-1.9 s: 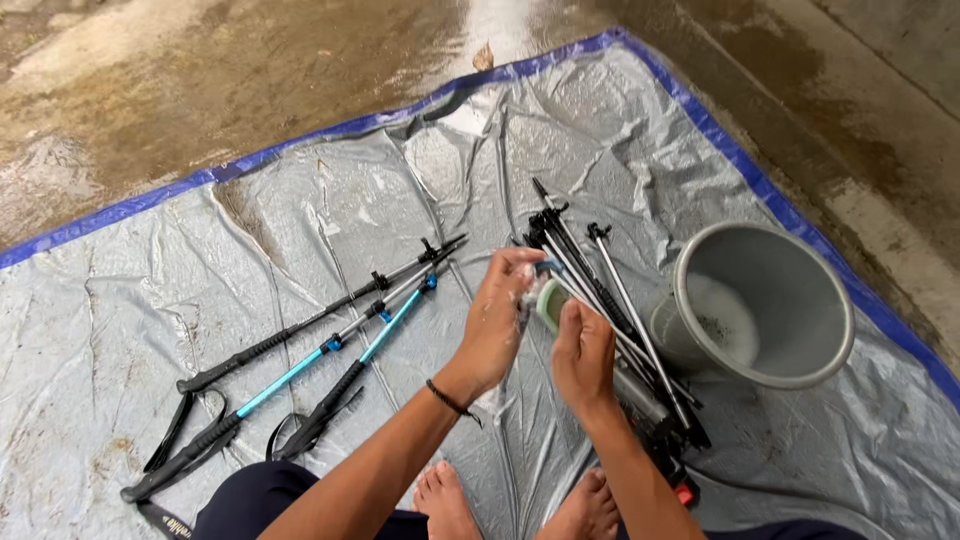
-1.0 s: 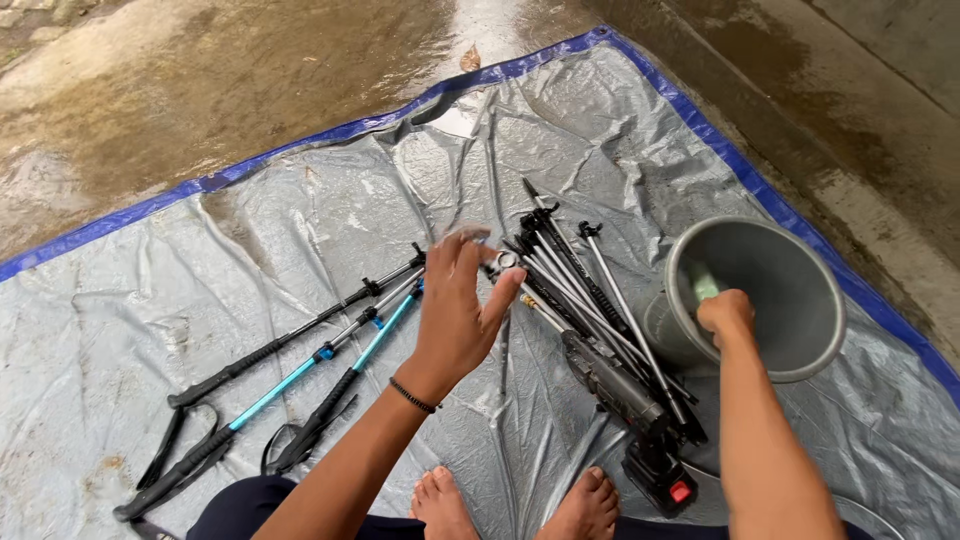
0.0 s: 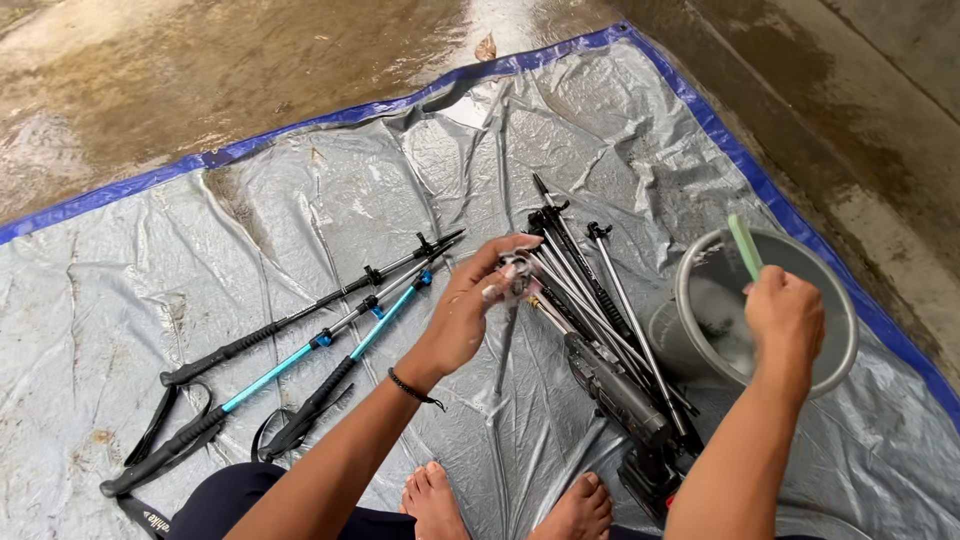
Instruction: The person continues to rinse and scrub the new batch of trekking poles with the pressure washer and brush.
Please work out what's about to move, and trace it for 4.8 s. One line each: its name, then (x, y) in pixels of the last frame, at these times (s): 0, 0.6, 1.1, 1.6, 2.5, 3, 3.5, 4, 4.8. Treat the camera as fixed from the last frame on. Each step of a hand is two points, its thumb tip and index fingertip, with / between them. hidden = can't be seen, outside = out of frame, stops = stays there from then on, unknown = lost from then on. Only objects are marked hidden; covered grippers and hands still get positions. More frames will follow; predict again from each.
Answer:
green scrub brush: (746, 249) (545, 255) (557, 242) (499, 337) (508, 366) (498, 363) (498, 368) (479, 353) (481, 371)
grey pole section with blue clamp: (509, 322) (513, 295) (519, 279) (482, 298) (499, 338) (500, 328) (496, 324) (471, 325) (453, 333)
left hand: (512, 272)/(541, 250) (464, 260)/(528, 257) (450, 242)/(524, 239) (456, 237)/(474, 261) (509, 272)/(477, 289) (493, 277)/(498, 270) (490, 273)/(467, 261) (477, 270)/(460, 299) (446, 290)/(426, 275)
right hand: (776, 285)/(743, 294) (557, 246)/(600, 303) (570, 232)/(611, 277) (514, 348)/(493, 385) (499, 386)/(485, 392) (490, 388)/(470, 396) (493, 386)/(472, 396) (471, 381)/(447, 394) (477, 388)/(459, 405)

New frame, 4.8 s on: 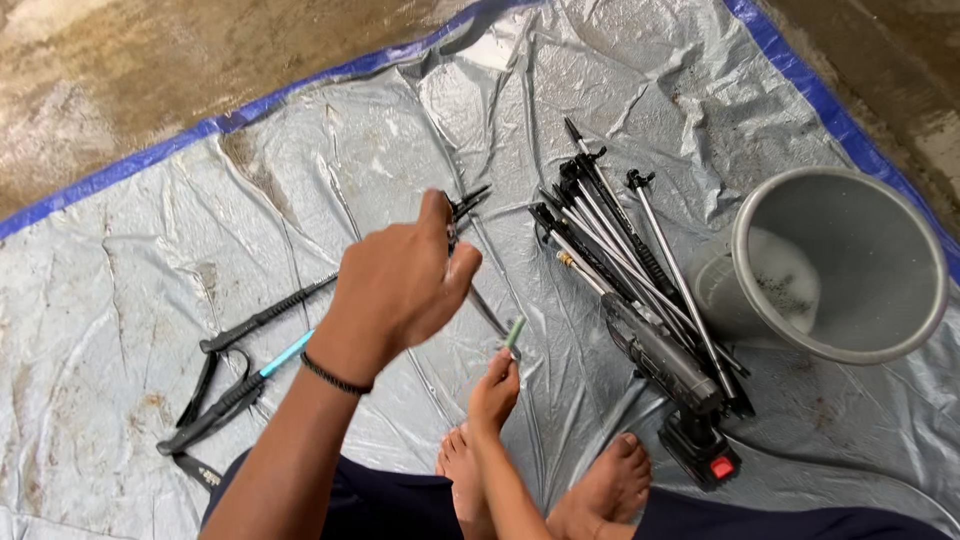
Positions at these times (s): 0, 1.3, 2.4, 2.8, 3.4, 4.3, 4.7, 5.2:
green scrub brush: (513, 334) (520, 317) (496, 297) (531, 338) (534, 325) (539, 336) (539, 298) (830, 199)
grey pole section with blue clamp: (480, 305) (492, 278) (493, 294) (494, 300) (511, 307) (518, 321) (504, 287) (503, 276)
left hand: (469, 258)/(447, 240) (496, 229)/(469, 225) (498, 250)/(507, 215) (489, 244)/(504, 206) (503, 252)/(519, 209) (512, 270)/(547, 229) (505, 235)/(508, 208) (459, 182)/(527, 228)
right hand: (509, 353)/(491, 369) (514, 334)/(507, 345) (503, 309)/(473, 347) (535, 350)/(511, 379) (533, 339)/(523, 342) (541, 350)/(520, 377) (511, 320)/(522, 314) (810, 230)/(819, 245)

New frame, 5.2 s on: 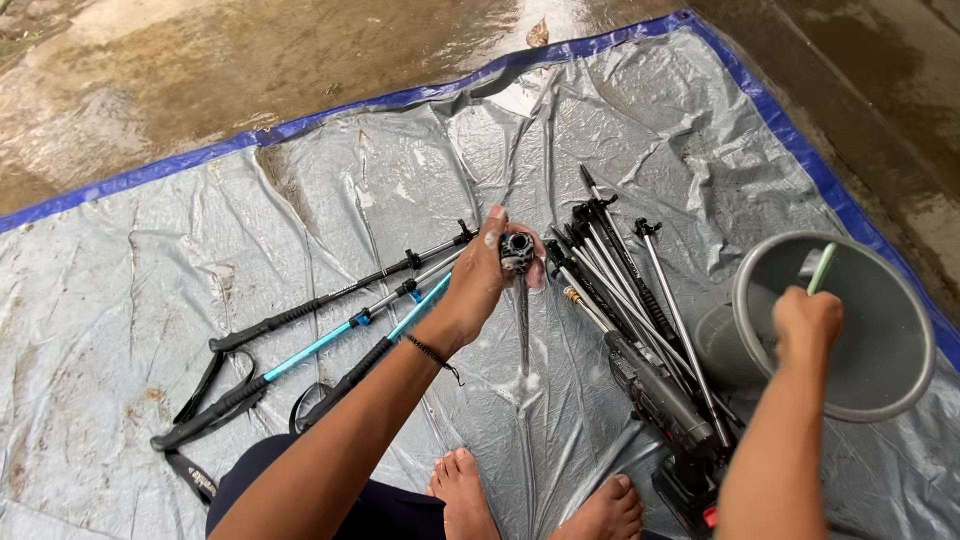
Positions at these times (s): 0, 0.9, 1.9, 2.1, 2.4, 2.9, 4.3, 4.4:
green scrub brush: (821, 270) (759, 247) (583, 280) (549, 301) (564, 281) (568, 319) (516, 332) (515, 317)
grey pole section with blue clamp: (522, 305) (532, 301) (536, 303) (548, 265) (551, 277) (556, 298) (498, 258) (495, 255)
left hand: (492, 216)/(546, 264) (525, 238)/(566, 232) (493, 253)/(566, 271) (503, 230)/(564, 255) (536, 241)/(562, 253) (587, 268)/(572, 271) (500, 186)/(485, 206) (498, 182)/(478, 207)
right hand: (802, 297)/(809, 312) (777, 292)/(731, 290) (597, 287)/(620, 312) (568, 291)/(580, 323) (571, 296)/(600, 318) (573, 337)/(539, 354) (520, 344)/(496, 356) (515, 336)/(488, 356)

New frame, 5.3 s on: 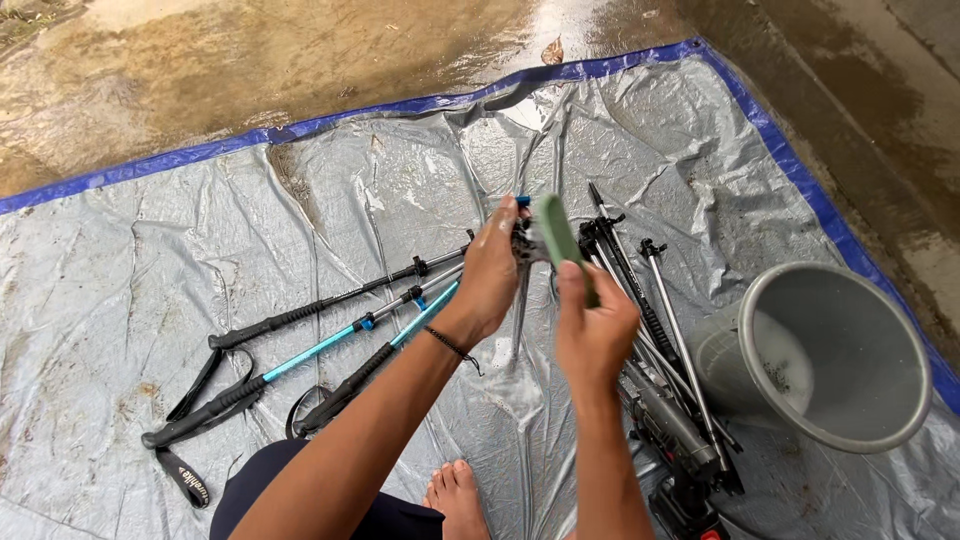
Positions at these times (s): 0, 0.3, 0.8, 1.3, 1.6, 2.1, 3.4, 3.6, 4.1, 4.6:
green scrub brush: (561, 240) (586, 236) (572, 217) (579, 233) (588, 231) (577, 244) (567, 266) (574, 274) (567, 298) (556, 302)
grey pole section with blue clamp: (523, 285) (538, 285) (549, 296) (563, 277) (562, 280) (548, 286) (544, 267) (553, 264) (556, 275) (559, 253)
left hand: (523, 203)/(541, 217) (538, 210)/(549, 211) (484, 213)/(560, 202) (507, 219)/(592, 218) (507, 232)/(575, 216) (539, 218)/(591, 226) (553, 230)/(555, 219) (563, 236)/(571, 232) (555, 242)/(594, 264) (548, 229)/(576, 242)
right hand: (567, 267)/(558, 279) (591, 257)/(611, 283) (573, 224)/(614, 265) (579, 234)/(659, 293) (590, 242)/(644, 284) (574, 270)/(600, 307) (561, 315)/(527, 332) (563, 306)/(531, 317) (555, 328)/(546, 327) (547, 337)/(536, 347)

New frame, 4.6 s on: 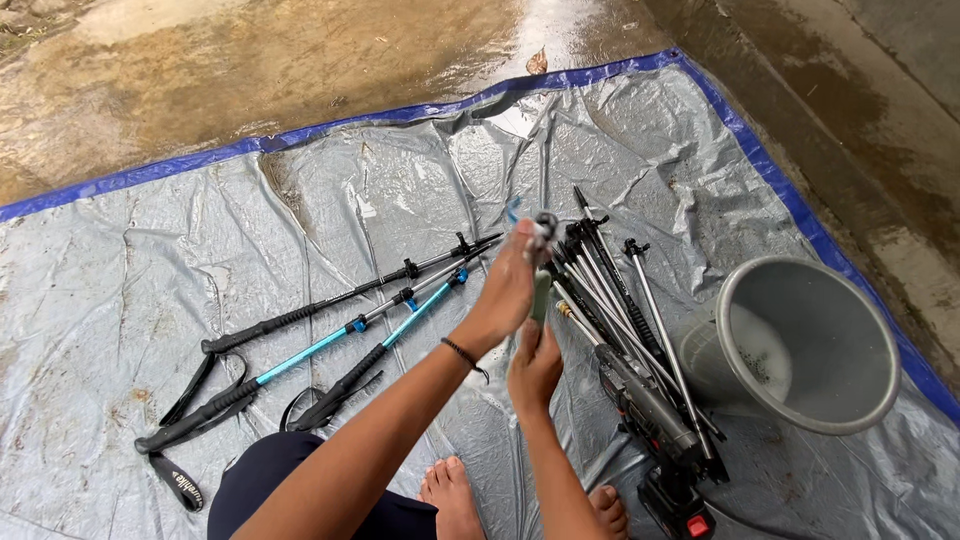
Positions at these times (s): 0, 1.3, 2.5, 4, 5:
green scrub brush: (540, 297) (538, 408) stops
grey pole section with blue clamp: (540, 247) (479, 302) (475, 272) (476, 268) (471, 276)
black cordless pressure washer: (645, 408) (602, 400) hidden (667, 387) (709, 390)
left hand: (527, 224)/(556, 238) (447, 202)/(485, 210) (441, 169)/(459, 167) (461, 175)/(458, 177) (453, 171)/(462, 175)
right hand: (532, 330)/(523, 341) (597, 437)/(620, 424) unknown

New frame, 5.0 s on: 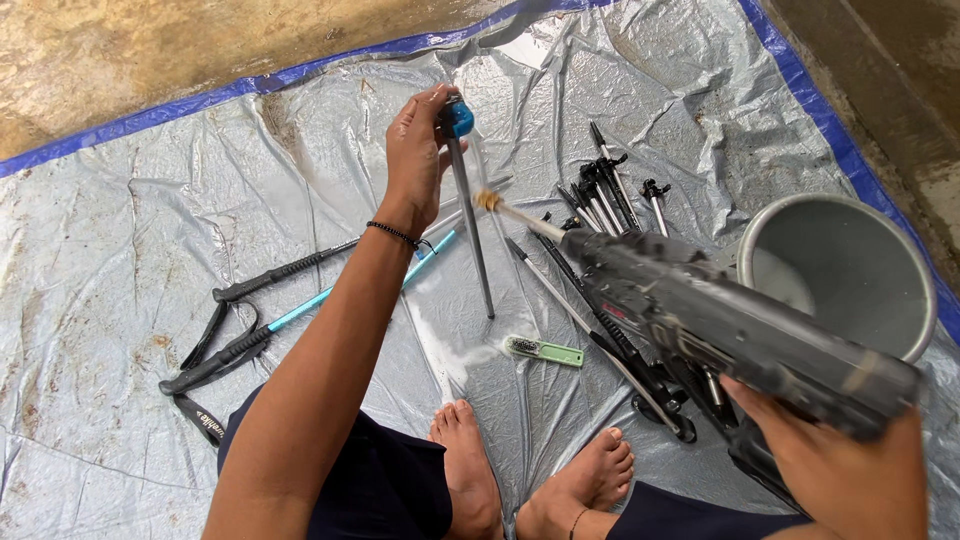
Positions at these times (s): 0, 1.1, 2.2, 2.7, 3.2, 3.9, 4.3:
grey pole section with blue clamp: (470, 214) (471, 244) (362, 68) (374, 76) (391, 87) (409, 94) (506, 125)
black cordless pressure washer: (720, 330) (761, 350) (730, 347) (729, 338) (730, 336) (747, 335) (836, 308)
left hand: (446, 94)/(456, 100) (448, 116)/(456, 137) (440, 98)/(467, 120) (449, 106)/(470, 132) (461, 111)/(478, 142) (474, 112)/(490, 145) (518, 52)/(504, 24)
right hand: (740, 400)/(743, 364) (770, 522)/(769, 418) (742, 453)/(765, 408) (737, 415)/(755, 387) (733, 407)/(774, 384) (751, 405)/(805, 388) (829, 420)/(835, 393)

